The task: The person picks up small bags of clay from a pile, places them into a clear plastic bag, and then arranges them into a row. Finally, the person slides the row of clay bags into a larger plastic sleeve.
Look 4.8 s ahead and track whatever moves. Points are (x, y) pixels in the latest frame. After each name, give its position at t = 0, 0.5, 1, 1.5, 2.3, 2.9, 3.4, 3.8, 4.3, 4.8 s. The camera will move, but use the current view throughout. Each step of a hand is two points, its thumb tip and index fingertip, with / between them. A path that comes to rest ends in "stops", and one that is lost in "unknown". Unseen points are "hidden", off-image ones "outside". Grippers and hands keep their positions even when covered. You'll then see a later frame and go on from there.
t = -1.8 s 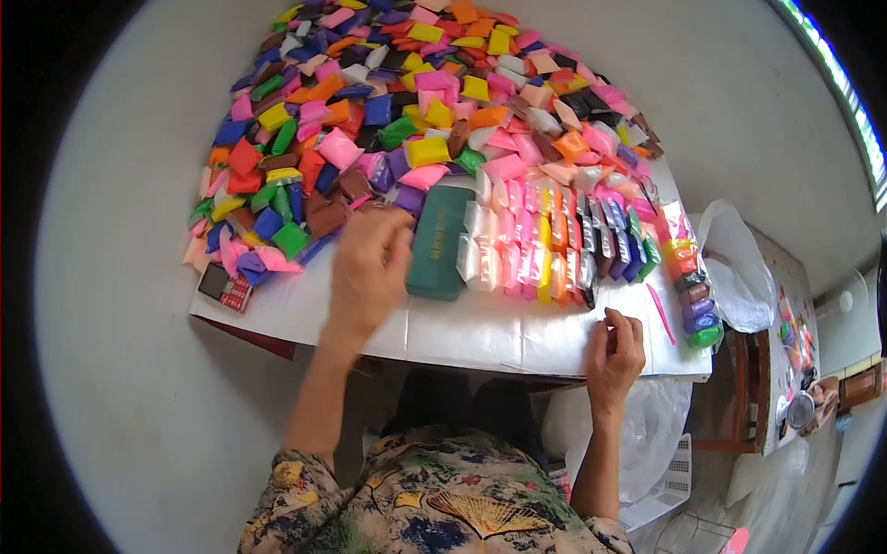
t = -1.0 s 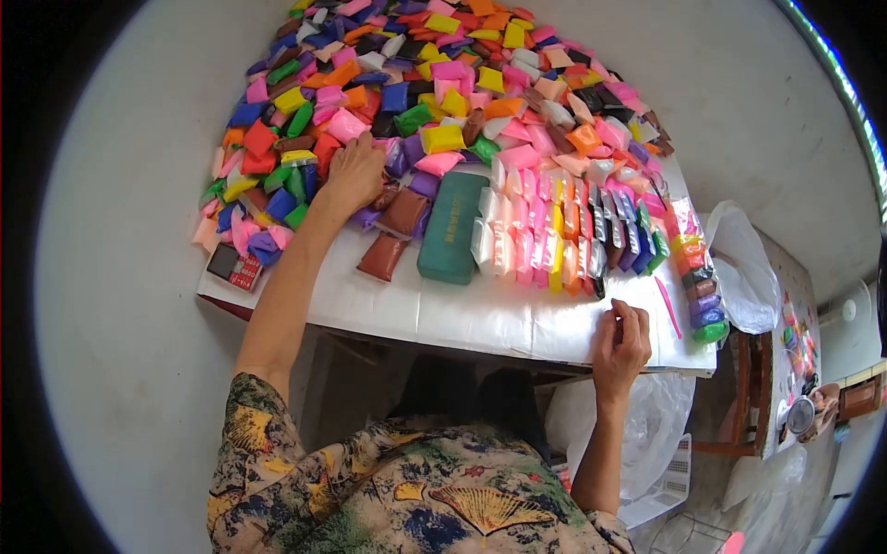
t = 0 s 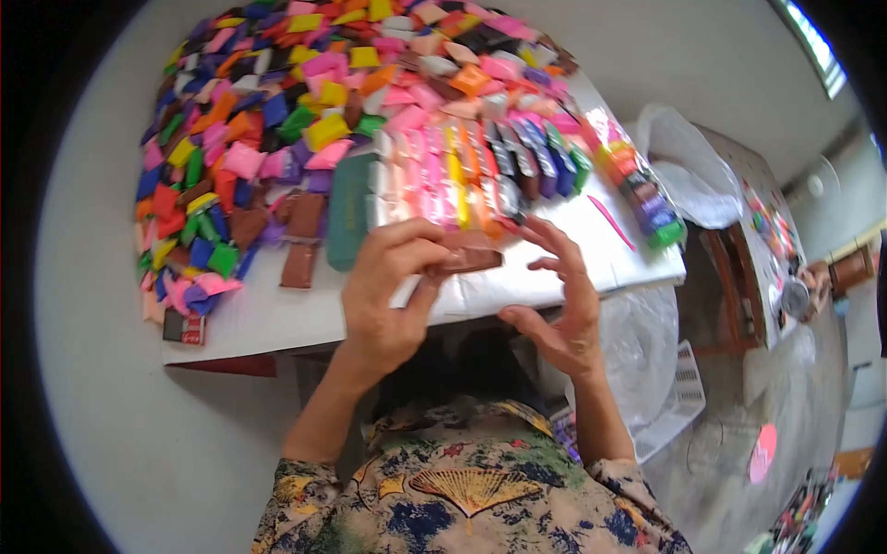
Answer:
brown clay bag: (468, 255) (588, 246) (580, 250) (582, 257) (582, 259) (579, 256) (578, 254) (567, 234) (533, 204) (529, 199)
left hand: (441, 269)/(444, 248) (545, 290)/(560, 271) (535, 290)/(542, 280) (542, 289)/(549, 270) (568, 284)/(564, 276) (565, 285)/(565, 277) (571, 283)/(562, 273) (549, 276)/(554, 250) (521, 294)/(535, 270) (505, 309)/(517, 299)
right hand: (503, 300)/(537, 225) (590, 268)/(598, 245) (576, 289)/(589, 248) (585, 284)/(605, 242) (592, 285)/(600, 279) (593, 283)/(598, 280) (582, 282)/(589, 270) (558, 254)/(565, 224) (545, 229)/(552, 194) (537, 223)/(543, 191)

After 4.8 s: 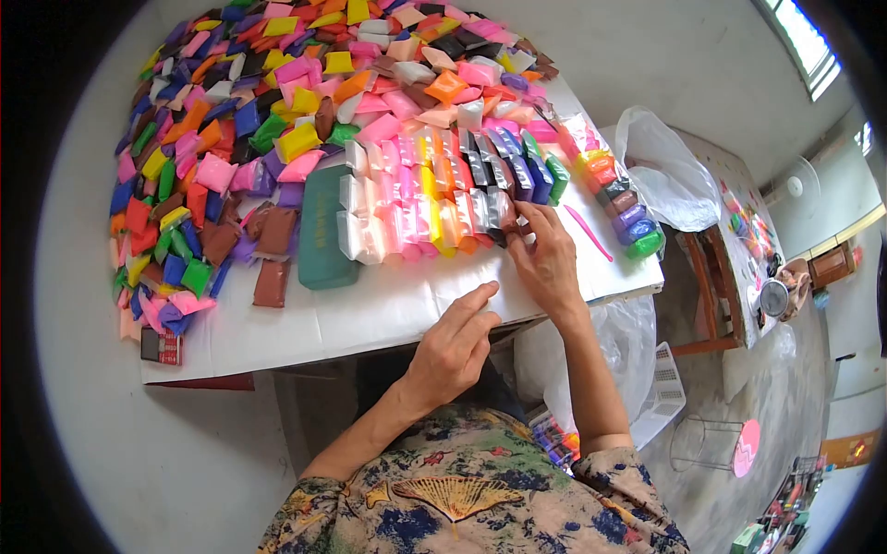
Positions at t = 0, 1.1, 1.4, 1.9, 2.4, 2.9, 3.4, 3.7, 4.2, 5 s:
purple clay bag: (245, 249) (249, 254) (250, 247) (265, 243) (523, 300) (538, 287) (553, 273) (551, 273) (550, 269) (544, 217)
left hand: (481, 326)/(493, 317) (244, 267)/(238, 253) (245, 262)/(242, 260) (226, 252)/(227, 254) (501, 273)/(498, 267) (503, 299)/(502, 293) (529, 303)/(524, 288) (533, 298)/(529, 292) (533, 301)/(530, 294) (510, 302)/(522, 280)
right hand: (513, 237)/(519, 204) (530, 262)/(535, 240) (530, 261)/(533, 243) (539, 264)/(540, 241) (534, 288)/(544, 259) (523, 287)/(537, 251) (572, 301)/(584, 273) (563, 300)/(573, 296) (563, 301)/(572, 295) (544, 243)/(549, 210)

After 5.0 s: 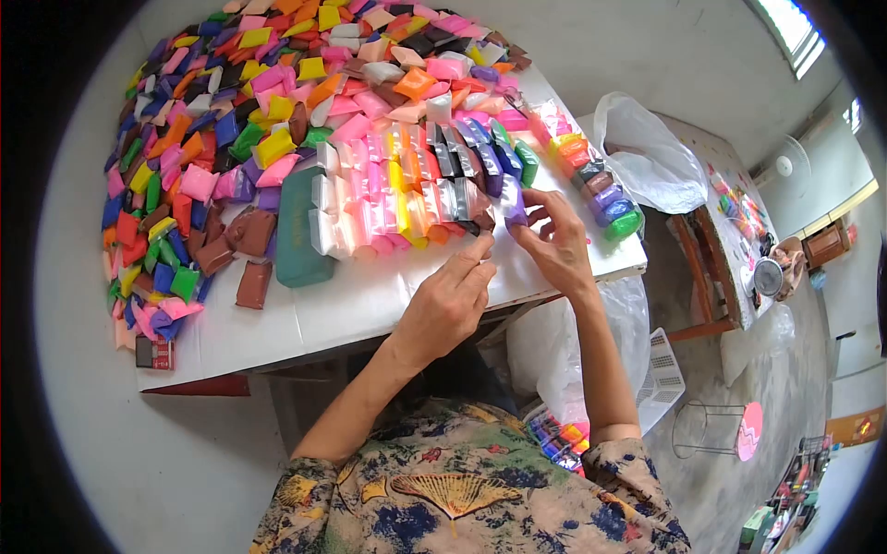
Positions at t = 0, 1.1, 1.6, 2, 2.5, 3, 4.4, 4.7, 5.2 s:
purple clay bag: (513, 202) (493, 198) stops
blue clay bag: (164, 277) (164, 277) (164, 277) (164, 277) (156, 278) (148, 278) (462, 271) (468, 279) (472, 277)
left hand: (482, 288)/(491, 265) (461, 315)/(468, 295) (415, 337)/(420, 319) (209, 288)/(205, 276) (164, 273)/(156, 269) (149, 277)/(139, 270) (435, 301)/(435, 286) (442, 301)/(437, 293) (447, 307)/(448, 297)
right hand: (515, 228)/(518, 195) (500, 221)/(510, 208) (508, 237)/(524, 214) (521, 249)/(527, 231) (522, 246)/(523, 239) (522, 246)/(521, 242) (455, 314)/(451, 268) (480, 315)/(500, 289) (487, 310)/(491, 307)

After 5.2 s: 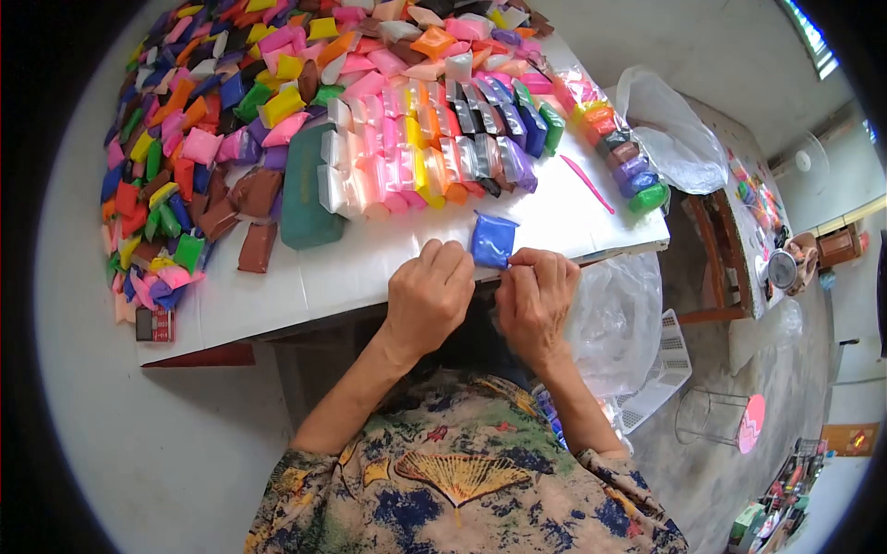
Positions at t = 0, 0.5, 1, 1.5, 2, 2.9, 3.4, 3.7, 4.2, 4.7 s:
blue clay bag: (492, 240) (541, 234) (547, 164) (533, 157) stops
green clay bag: (188, 252) (188, 252) (188, 252) (188, 252) (188, 252) (187, 244) (290, 267) (448, 249) (426, 260) (452, 262)
left hand: (464, 272)/(466, 260) (487, 267)/(496, 242) (483, 263)/(485, 237) (477, 265)/(487, 244) (399, 280)/(396, 253) (188, 246)/(167, 238) (299, 284)/(270, 254) (441, 284)/(445, 234) (416, 290)/(409, 244) (410, 285)/(404, 246)
right hand: (507, 276)/(512, 273) (541, 247)/(546, 242) (555, 189)/(564, 170) (547, 184)/(553, 160) (561, 199)/(566, 173) (560, 216)/(560, 196) (560, 231)/(564, 204) (467, 281)/(462, 234) (435, 291)/(425, 235) (446, 290)/(452, 232)

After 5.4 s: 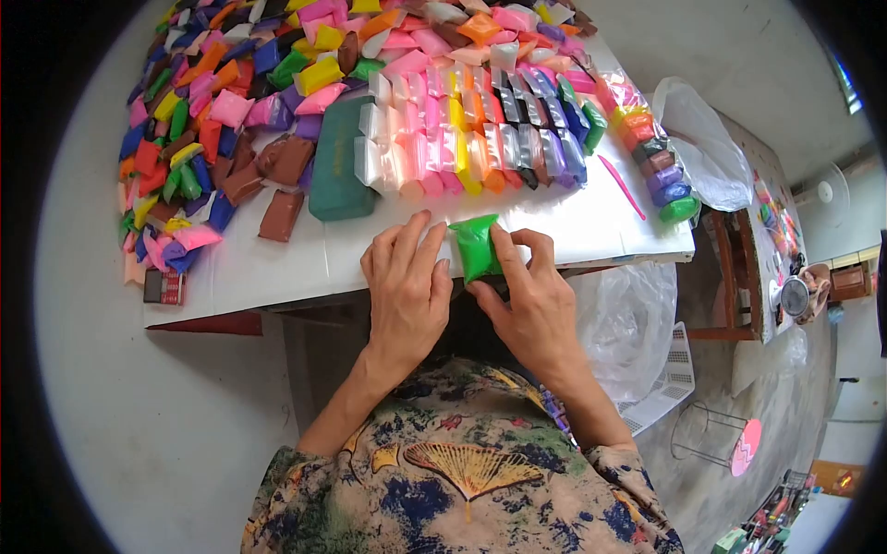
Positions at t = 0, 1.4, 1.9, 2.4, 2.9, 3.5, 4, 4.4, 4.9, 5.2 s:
green clay bag: (477, 247) (507, 248) (614, 196) (593, 156) stops
left hand: (437, 267)/(438, 227) (485, 281)/(475, 276) (526, 269)/(538, 249) (507, 259)/(515, 240) (506, 260)/(518, 242) (505, 265)/(517, 248) (503, 248)/(516, 237) (504, 241)/(517, 235) (496, 241)/(510, 233) (494, 244)/(510, 231)
right hand: (478, 289)/(499, 228) (510, 282)/(533, 231) (596, 217)/(617, 181) (593, 183)/(607, 157) (607, 206)/(623, 183) (593, 317)/(594, 308) (621, 353)/(624, 346) (607, 348)/(611, 342) (587, 340)/(587, 341) (573, 346)/(575, 345)

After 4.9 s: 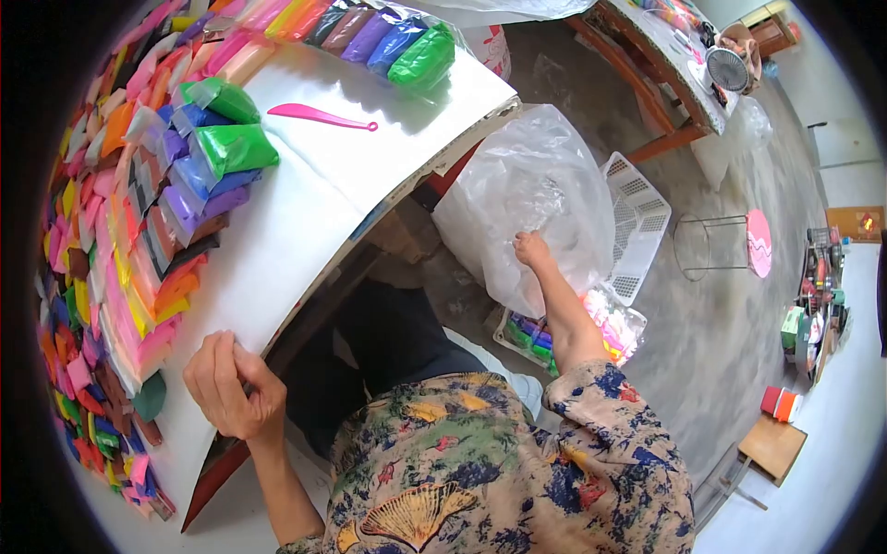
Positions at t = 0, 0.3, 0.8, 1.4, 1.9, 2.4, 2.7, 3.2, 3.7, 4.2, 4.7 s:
clear plastic sleeve: hidden hidden hidden hidden hidden hidden (539, 207) (540, 208) (551, 240) (606, 271) (590, 274)
left hand: (224, 348)/(222, 331) (224, 352)/(220, 331) (225, 355)/(219, 331) (225, 358)/(217, 331) (226, 359)/(218, 332) (227, 358)/(220, 331) (227, 357)/(218, 331) (226, 356)/(218, 333) (226, 351)/(219, 329) (230, 358)/(228, 340) (517, 319)/(508, 257)
right hand: (514, 244)/(517, 243) (510, 254)/(513, 249) (542, 205)/(551, 204) (551, 203)/(550, 205) (549, 212)/(552, 214) (548, 219)/(548, 222) (549, 222)/(549, 223) (550, 227)/(553, 224) (570, 265)/(571, 263) (656, 294)/(660, 285) (663, 277)/(658, 272)

